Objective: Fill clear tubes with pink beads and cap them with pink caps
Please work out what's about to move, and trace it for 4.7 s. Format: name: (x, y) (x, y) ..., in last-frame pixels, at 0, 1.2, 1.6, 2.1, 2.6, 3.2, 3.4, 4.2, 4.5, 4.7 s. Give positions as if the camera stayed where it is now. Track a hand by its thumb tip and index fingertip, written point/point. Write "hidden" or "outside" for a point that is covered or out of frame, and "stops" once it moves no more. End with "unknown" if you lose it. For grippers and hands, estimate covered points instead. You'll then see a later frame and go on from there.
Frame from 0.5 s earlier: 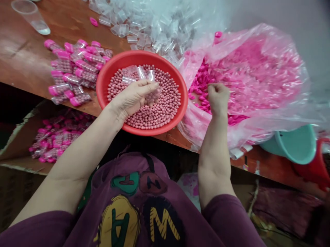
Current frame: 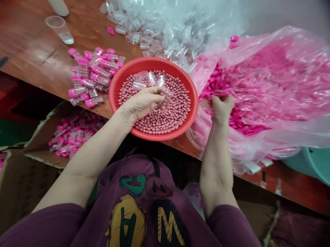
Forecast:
clear plastic tube: (164, 97) (163, 93) (162, 95) (159, 94) (158, 93) (162, 97) (160, 97) hidden hidden hidden
pink cap: (218, 94) (178, 84) (170, 90) (165, 89) (165, 87) (168, 91) (165, 91) hidden hidden hidden
left hand: (166, 100)/(168, 94) (165, 97)/(169, 91) (169, 92)/(167, 90) (172, 87)/(167, 91) (169, 84)/(164, 88) (172, 89)/(165, 94) (173, 87)/(164, 96) (116, 54)/(110, 36) unknown
right hand: (209, 92)/(212, 91) (175, 91)/(177, 73) (172, 95)/(167, 84) (169, 90)/(164, 88) (173, 92)/(174, 75) (157, 103)/(163, 82) (156, 103)/(163, 84) (164, 92)/(160, 88) (158, 100)/(158, 95) (160, 92)/(161, 90)

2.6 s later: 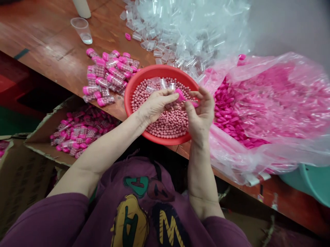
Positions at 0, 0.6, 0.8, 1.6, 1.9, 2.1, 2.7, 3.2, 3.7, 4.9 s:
clear plastic tube: hidden hidden hidden (171, 101) (171, 102) (173, 102) (183, 105) (174, 99) (176, 103) (177, 94)
left hand: (186, 93)/(179, 96) (187, 98)/(179, 102) (188, 96)/(178, 103) (138, 60)/(134, 43) unknown
right hand: (187, 101)/(190, 85) (168, 109)/(177, 90) (168, 109)/(176, 92) (175, 99)/(171, 95) (168, 106)/(168, 101) (173, 99)/(173, 97) (185, 103)/(180, 103) (167, 108)/(170, 100) (176, 108)/(178, 97) (181, 109)/(184, 107)

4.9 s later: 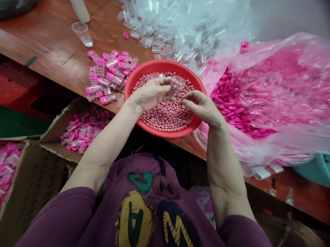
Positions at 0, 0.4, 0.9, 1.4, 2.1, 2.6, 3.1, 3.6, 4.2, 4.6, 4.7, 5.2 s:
clear plastic tube: (175, 87) (171, 93) (171, 98) (170, 99) (165, 94) (166, 95) (176, 97) (176, 93) stops
pink cap: hidden hidden (209, 101) (213, 108) hidden hidden (214, 90) (183, 87) stops
left hand: (175, 90)/(179, 86) (177, 89)/(177, 90) (177, 91)/(175, 93) (177, 92)/(174, 93) (173, 88)/(170, 88) (174, 89)/(171, 90) (180, 96)/(178, 93) (180, 95)/(180, 90) (181, 93)/(180, 90) stops
right hand: (180, 101)/(183, 100) (227, 99)/(229, 96) (203, 104)/(205, 101) (211, 111)/(212, 108) (199, 92)/(192, 90) (207, 102)/(205, 101) (217, 88)/(213, 84) (184, 89)/(183, 84) (186, 91)/(182, 85) stops

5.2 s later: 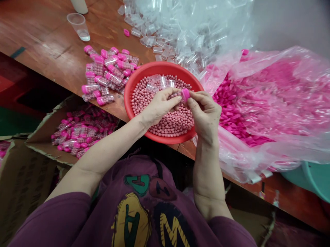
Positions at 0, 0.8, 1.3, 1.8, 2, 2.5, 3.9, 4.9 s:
clear plastic tube: (178, 99) (178, 100) (178, 102) (176, 104) (176, 103) (60, 96) hidden hidden
pink cap: (186, 95) (187, 96) (186, 97) (182, 100) (182, 98) (64, 89) hidden hidden
clear plastic tube: hidden hidden hidden hidden hidden (165, 85) (165, 102) (179, 104)
left hand: (183, 97)/(184, 96) (186, 98)/(185, 94) (185, 100)/(184, 97) (182, 101)/(181, 100) (186, 100)/(184, 99) (64, 78)/(55, 75) unknown
right hand: (186, 98)/(183, 93) (194, 99)/(202, 83) (168, 109)/(185, 86) (169, 107)/(179, 92) (168, 106)/(177, 91) (166, 94)/(162, 92) (170, 110)/(165, 107) (182, 105)/(178, 104)

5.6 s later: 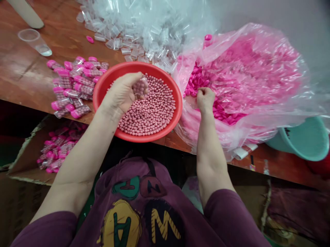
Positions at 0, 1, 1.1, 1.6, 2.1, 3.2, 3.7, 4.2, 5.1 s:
clear plastic tube: (140, 87) (154, 92) (154, 91) (149, 91) (150, 93) (144, 96) (82, 53) stops
pink cap: hidden (160, 82) (161, 81) (156, 84) (158, 87) (145, 89) (83, 56) stops
clear plastic tube: hidden hidden hidden hidden hidden hidden (146, 85) (149, 93) (140, 96)
left hand: (142, 74)/(145, 78) (154, 92)/(157, 86) (155, 91)/(158, 86) (153, 89)/(155, 89) (154, 87)/(153, 89) (146, 90)/(144, 91) (134, 79)/(135, 73) (145, 96)/(144, 89) (144, 91)/(140, 88)
right hand: (195, 88)/(192, 92) (154, 82)/(155, 78) (155, 81)/(156, 82) (153, 85)/(152, 88) (156, 93)/(156, 79) (140, 108)/(142, 88) (148, 89)/(143, 85) (145, 100)/(140, 88) (146, 105)/(139, 92)

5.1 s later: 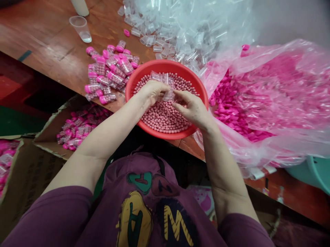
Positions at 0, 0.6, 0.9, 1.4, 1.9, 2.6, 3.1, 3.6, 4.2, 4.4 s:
clear plastic tube: (169, 95) (170, 102) (179, 99) (173, 87) (176, 91) (175, 89) (171, 88) (179, 94) (174, 87) (178, 91)
pink cap: hidden hidden hidden hidden hidden hidden hidden (186, 86) (180, 81) (184, 86)
left hand: (173, 91)/(171, 88) (175, 76)/(176, 91) (161, 61)/(167, 77) (172, 68)/(171, 80) (177, 93)/(181, 90) (177, 88)/(179, 85) (175, 78)/(175, 84) (180, 97)/(183, 91) (181, 86)/(181, 86) (188, 87)/(183, 92)
right hand: (172, 105)/(167, 91) (167, 108)/(162, 101) (181, 98)/(177, 99) (167, 95)/(170, 87) (174, 98)/(178, 84) (184, 102)/(187, 102) (208, 97)/(208, 101) (188, 86)/(189, 88) (184, 88)/(176, 89) (190, 81)/(181, 85)

